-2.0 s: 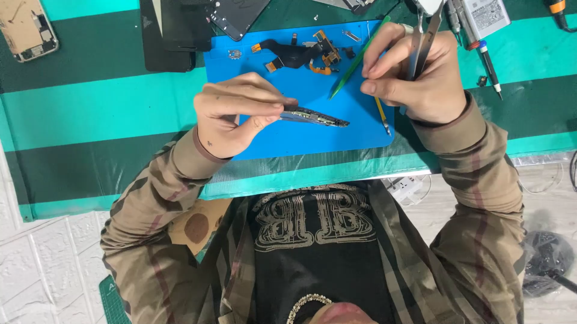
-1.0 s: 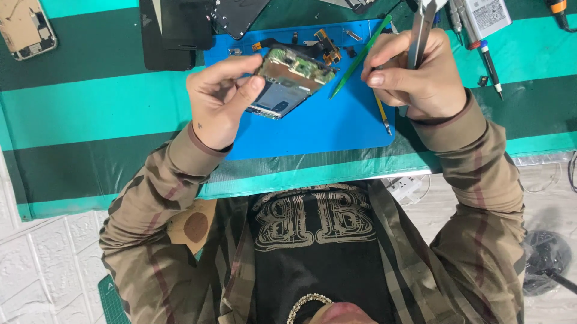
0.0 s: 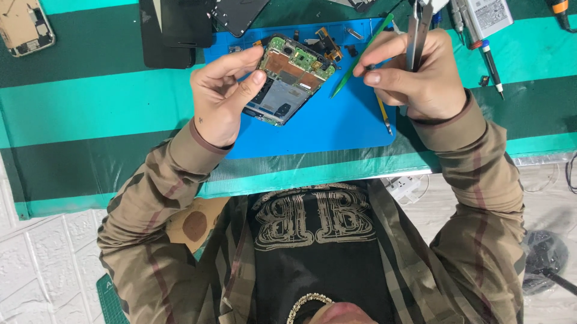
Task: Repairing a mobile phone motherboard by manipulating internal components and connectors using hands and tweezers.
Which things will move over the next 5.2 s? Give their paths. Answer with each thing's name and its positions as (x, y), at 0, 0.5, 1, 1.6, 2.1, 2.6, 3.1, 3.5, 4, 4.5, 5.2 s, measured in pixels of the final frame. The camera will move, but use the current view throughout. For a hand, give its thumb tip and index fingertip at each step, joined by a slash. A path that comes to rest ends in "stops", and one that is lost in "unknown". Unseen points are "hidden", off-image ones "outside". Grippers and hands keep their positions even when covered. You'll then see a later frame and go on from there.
opened phone chassis with motherboard: (288, 81) (289, 81) (289, 81) (291, 81) (292, 80) (294, 88) (313, 93) (315, 97) (315, 97) (314, 98) (296, 91)
metal tweezers: (417, 36) (420, 46) (419, 46) (415, 25) (382, 28) (413, 70) (387, 88) (393, 74) (393, 73) (399, 73) (421, 36)
tiny dark phone component: (370, 68) (365, 67) (363, 67) (376, 37) hidden hidden hidden hidden hidden hidden hidden
left hand: (263, 77)/(255, 52) (263, 77)/(256, 51) (263, 78)/(255, 53) (264, 79)/(257, 54) (265, 78)/(258, 54) (270, 85)/(266, 65) (291, 118)/(284, 113) (292, 119)/(285, 117) (291, 118)/(285, 114) (290, 114)/(282, 111) (273, 90)/(262, 66)
right hand: (366, 74)/(362, 62) (354, 68)/(364, 63) (354, 69)/(361, 63) (376, 36)/(382, 30) (363, 45)/(367, 38) (363, 65)/(366, 60) (333, 86)/(348, 81) (331, 93)/(350, 87) (332, 89)/(355, 88) (338, 93)/(352, 85) (372, 70)/(368, 57)

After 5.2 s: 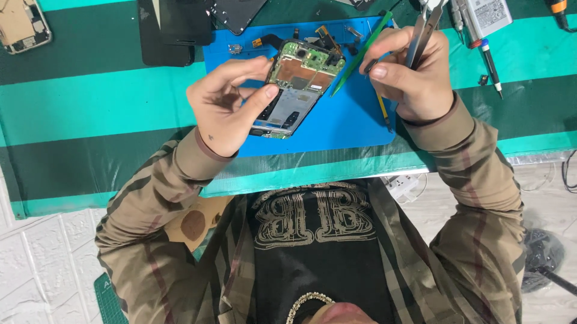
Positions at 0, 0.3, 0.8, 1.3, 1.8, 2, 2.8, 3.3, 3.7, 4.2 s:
metal tweezers: (423, 34) (419, 36) (413, 39) (413, 49) (412, 50) (412, 46) (411, 43) (419, 19) (382, 34) (374, 37)
small black camera module: (371, 66) (369, 65) (363, 71) (355, 77) (354, 77) (359, 72) (379, 83) (367, 42) (352, 55) hidden
left hand: (274, 88)/(263, 64) (275, 89)/(262, 62) (275, 90)/(262, 60) (276, 90)/(264, 60) (276, 91)/(264, 60) (276, 91)/(264, 60) (278, 90)/(266, 60) (272, 78)/(259, 48) (272, 79)/(259, 48) (271, 85)/(259, 54)
right hand: (373, 68)/(369, 55) (375, 66)/(369, 57) (364, 77)/(369, 67) (353, 84)/(367, 77) (352, 83)/(364, 76) (356, 78)/(363, 70) (383, 82)/(372, 76) (372, 39)/(374, 35) (351, 52)/(354, 47) (348, 51)/(355, 45)

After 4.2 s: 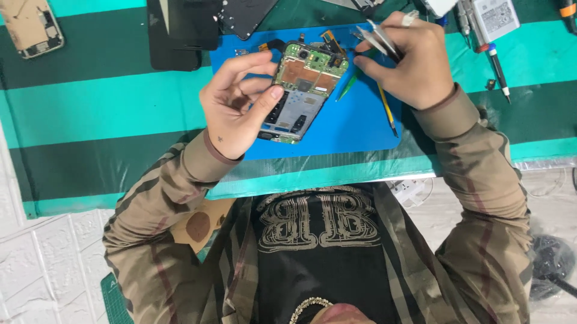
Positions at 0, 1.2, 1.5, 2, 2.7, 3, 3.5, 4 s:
opened phone chassis with motherboard: (302, 94) (311, 107) (312, 107) (311, 108) (310, 109) (312, 111) (313, 113) (312, 105)
metal tweezers: (380, 41) (347, 77) (346, 76) (346, 76) (353, 82) (345, 85) (344, 88) (378, 90)
left hand: (277, 89)/(266, 59) (293, 106)/(287, 74) (297, 109)/(288, 76) (296, 110)/(287, 74) (294, 110)/(286, 77) (297, 116)/(290, 81) (301, 122)/(293, 86) (293, 106)/(283, 70)
right hand: (354, 55)/(362, 50) (349, 89)/(358, 71) (347, 87)/(358, 70) (345, 89)/(355, 71) (352, 100)/(360, 74) (343, 103)/(354, 77) (343, 107)/(351, 79) (357, 104)/(372, 67)

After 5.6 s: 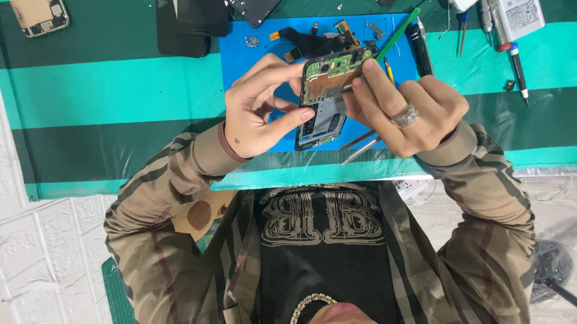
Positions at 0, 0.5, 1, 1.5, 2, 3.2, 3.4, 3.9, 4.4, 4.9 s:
opened phone chassis with motherboard: (329, 97) (332, 95) (331, 98) (329, 89) (328, 91) (338, 109) (339, 112) (338, 110) (335, 102) (334, 106)
metal tweezers: (362, 146) (361, 143) (404, 107) (407, 75) (405, 77) (415, 100) (416, 106) (417, 104) (403, 106) (403, 94)
left hand: (308, 110)/(303, 68) (309, 105)/(302, 63) (306, 102)/(297, 64) (340, 255)/(352, 253) (324, 296)/(330, 300) (323, 96)/(328, 74) (326, 103)/(328, 78) (328, 105)/(327, 82) (323, 103)/(320, 66) (320, 95)/(313, 56)
right hand: (342, 99)/(355, 81) (344, 99)/(355, 78) (346, 109)/(380, 52) (348, 92)/(361, 86) (344, 100)/(356, 84) (349, 131)/(367, 110) (350, 134)/(367, 111) (346, 128)/(365, 109) (340, 111)/(359, 105) (342, 102)/(364, 114)

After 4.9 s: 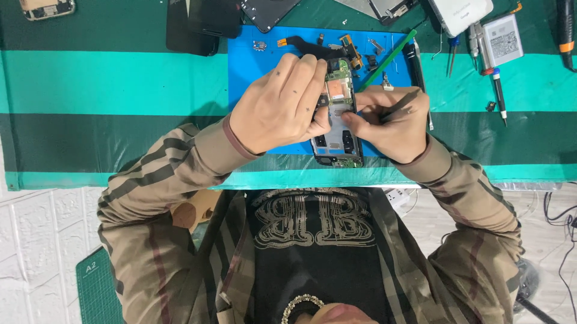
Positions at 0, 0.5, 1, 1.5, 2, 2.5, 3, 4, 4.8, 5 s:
opened phone chassis with motherboard: (335, 112) (341, 95) (358, 89) (353, 93) (350, 94) (348, 92) (351, 93) (347, 94) (343, 92) (335, 93)
metal tweezers: (399, 105) (416, 84) (438, 83) (435, 85) (428, 84) (422, 79) (423, 88) (420, 94) (408, 104) (408, 107)
left hand: (324, 100)/(321, 63) (340, 105)/(332, 45) (334, 95)/(328, 36) (328, 97)/(322, 51) (329, 94)/(317, 53) (329, 92)/(317, 53) (328, 91)/(318, 53) (323, 90)/(315, 46) (351, 149)/(338, 36) (334, 149)/(346, 38)
right hand: (343, 109)/(363, 121) (359, 93)/(360, 86) (377, 93)/(382, 91) (374, 103)/(386, 97) (369, 102)/(381, 99) (365, 99)/(377, 98) (365, 104)/(369, 97) (361, 115)/(362, 102) (342, 128)/(361, 104) (345, 133)/(353, 104)

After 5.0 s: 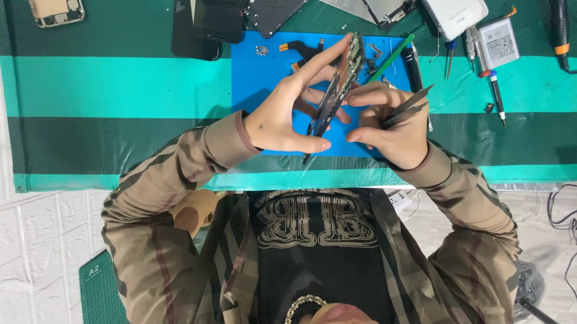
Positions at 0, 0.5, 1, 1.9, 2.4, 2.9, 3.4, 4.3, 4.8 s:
opened phone chassis with motherboard: (335, 93) (340, 95) (342, 95) (334, 102) (324, 98) (328, 103) (329, 105) (326, 101) (349, 100)
left hand: (335, 147)/(345, 41) (332, 149)/(347, 43) (334, 150)/(345, 45) (328, 86)/(313, 77) (332, 109)/(334, 118) (333, 115)/(348, 122) (333, 110)/(361, 119) (334, 104)/(361, 114) (323, 109)/(357, 110)
right hand: (346, 133)/(354, 105) (350, 133)/(355, 106) (353, 123)/(360, 99) (347, 118)/(375, 112) (356, 123)/(357, 132) (342, 128)/(345, 133) (344, 126)/(349, 136) (343, 107)/(351, 127) (353, 100)/(381, 107)

